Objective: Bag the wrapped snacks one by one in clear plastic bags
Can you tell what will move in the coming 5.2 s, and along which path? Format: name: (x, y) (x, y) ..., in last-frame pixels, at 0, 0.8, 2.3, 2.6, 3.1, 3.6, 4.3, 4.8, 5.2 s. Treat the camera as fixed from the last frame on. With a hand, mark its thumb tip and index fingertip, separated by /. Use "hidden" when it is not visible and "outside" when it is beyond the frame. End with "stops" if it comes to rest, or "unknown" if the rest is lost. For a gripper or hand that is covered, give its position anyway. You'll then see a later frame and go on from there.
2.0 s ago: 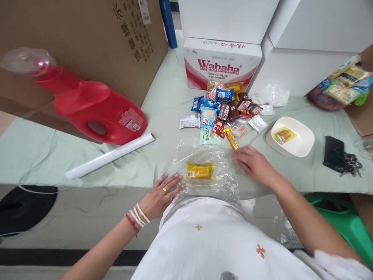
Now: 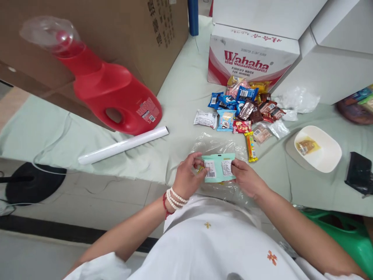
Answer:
mint green snack packet: (219, 168) (219, 169) (218, 158) (218, 158) (218, 158) (215, 164) (217, 168) (217, 169) (210, 166)
clear plastic wrap: (217, 154) (217, 154) (216, 167) (219, 160) (219, 154) (219, 154) (223, 154) (223, 164) (211, 162)
left hand: (205, 169)/(202, 156) (200, 169)/(204, 154) (192, 165)/(196, 159) (199, 199)/(205, 175) (198, 154)/(196, 161) (196, 150)/(196, 159) (208, 161)/(217, 158) (213, 160)/(214, 161) (209, 162)/(207, 146)
right hand: (223, 166)/(217, 166) (224, 175)/(215, 160) (249, 170)/(247, 172) (244, 161)/(244, 165) (241, 153)/(238, 150) (216, 161)/(214, 156) (216, 160)/(215, 163) (221, 147)/(220, 145) (218, 176)/(208, 174)

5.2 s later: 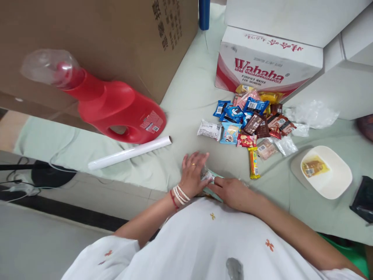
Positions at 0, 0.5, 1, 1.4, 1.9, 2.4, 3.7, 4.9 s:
mint green snack packet: (210, 180) (208, 182) (207, 185) (212, 182) (219, 187) (220, 192) (222, 192) (293, 161)
yellow snack packet: hidden hidden hidden hidden (221, 199) hidden hidden (292, 173)
clear plastic wrap: (212, 180) (203, 183) (207, 185) (213, 184) (224, 188) (227, 193) (223, 192) (292, 166)
left hand: (211, 176)/(210, 160) (186, 186)/(188, 181) (196, 189)/(191, 195) (210, 184)/(208, 189) (214, 179)/(223, 172) (213, 187)/(227, 183) (217, 188)/(219, 182) (225, 175)/(219, 174)
right hand: (217, 193)/(208, 189) (215, 202)/(205, 193) (215, 198)/(206, 197) (216, 198)/(207, 197) (234, 190)/(234, 175) (239, 193)/(237, 185) (237, 190)/(239, 179) (306, 177)/(310, 164)

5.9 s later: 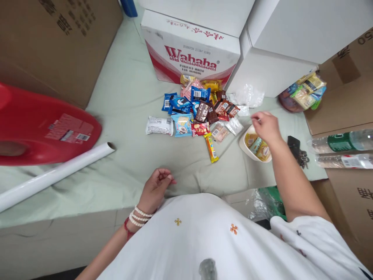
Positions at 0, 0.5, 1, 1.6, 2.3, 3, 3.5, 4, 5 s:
clear plastic wrap: (234, 127) (230, 135) (196, 149) (190, 151) (207, 147) (206, 157) (198, 160) (187, 161) (184, 167)
left hand: (174, 174)/(170, 174) (163, 173)/(165, 176) (189, 151)/(185, 156) (186, 157)/(182, 163) (194, 161)/(189, 165) (188, 162)/(182, 165) (195, 167)/(191, 162) (178, 159)/(186, 161) (163, 184)/(167, 167)
right hand: (253, 121)/(251, 118) (239, 134)/(235, 135) (208, 168)/(204, 168) (198, 161)/(200, 164) (205, 163)/(207, 164) (216, 170)/(218, 171) (198, 158)/(200, 159) (192, 162)/(197, 153) (217, 165)/(218, 166)

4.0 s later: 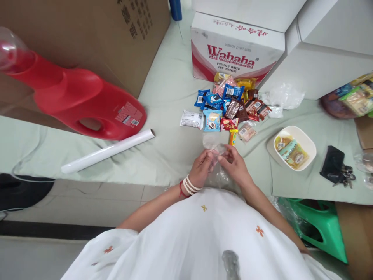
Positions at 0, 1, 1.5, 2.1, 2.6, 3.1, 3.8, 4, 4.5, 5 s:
clear plastic wrap: (216, 154) (210, 160) (210, 167) (201, 161) (201, 161) (201, 161) (201, 161) (201, 161) (203, 164) (199, 156)
light blue snack packet: (212, 121) (212, 121) (212, 123) (209, 167) (220, 145) (214, 158) (209, 160) (204, 165) stops
left hand: (210, 150)/(214, 154) (189, 172)/(195, 158) (190, 184)/(190, 166) (187, 187)/(188, 170) (188, 178)/(192, 161) (181, 174)/(180, 157) (188, 171)/(190, 155) (180, 178)/(182, 162) (171, 188)/(178, 187) (153, 151)/(152, 145)
right hand: (221, 156)/(224, 148) (243, 164)/(243, 165) (215, 131)/(214, 121) (210, 161)/(215, 158) (222, 145)/(222, 141) (221, 168)/(227, 155) (210, 165)/(206, 152) (210, 173)/(205, 158) (234, 191)/(231, 191) (226, 143)/(223, 138)

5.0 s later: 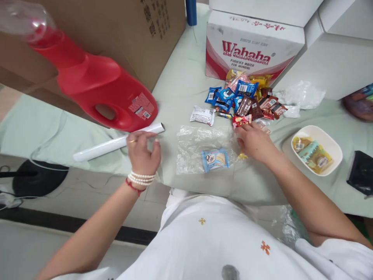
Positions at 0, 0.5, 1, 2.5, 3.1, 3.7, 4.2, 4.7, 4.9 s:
clear plastic wrap: (207, 154) (208, 156) (199, 162) (220, 155) (273, 149) (317, 136) stops
light blue snack packet: (215, 159) (217, 158) (215, 160) (222, 151) (274, 148) (317, 136) stops
clear plastic wrap: (292, 112) (292, 112) (292, 112) (292, 112) (292, 112) (292, 112) (309, 108) (240, 154) (243, 155)
left hand: (161, 143)/(161, 137) (213, 165)/(219, 160) (167, 153)/(174, 150) (216, 158)/(218, 146) (224, 170)/(223, 152) (195, 165)/(195, 162) (195, 166)/(197, 165) (236, 161)/(232, 162) (233, 158)/(229, 162)
right hand: (237, 140)/(234, 135) (219, 139)/(215, 141) (224, 171)/(208, 168) (229, 159)/(218, 158) (291, 155)/(285, 148) (326, 119)/(325, 120) (303, 118)/(302, 119) (240, 158)/(240, 166) (242, 157)/(243, 166)

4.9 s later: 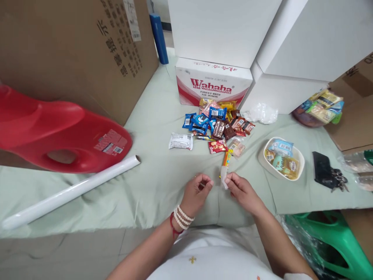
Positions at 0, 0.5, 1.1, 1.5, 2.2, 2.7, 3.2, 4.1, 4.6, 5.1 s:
clear plastic wrap: (224, 176) (216, 177) (210, 174) (208, 177) (231, 181) (218, 176) (215, 180) (218, 176) (225, 183) (222, 180)
left hand: (216, 181)/(213, 185) (201, 176)/(199, 181) (201, 178)/(199, 184) (199, 171)/(197, 176) (195, 176)/(193, 179) (196, 181)/(194, 181) (185, 171)/(183, 174) (200, 185)/(188, 177) (215, 180)/(210, 178) (208, 175)/(208, 181)
right hand: (224, 179)/(227, 187) (232, 176)/(232, 185) (211, 175)/(213, 181) (218, 182)/(218, 187) (270, 180)/(270, 177) (202, 179)/(197, 181) (219, 211)/(211, 212) (210, 180)/(211, 181) (246, 187)/(246, 188) (231, 177)/(230, 176)

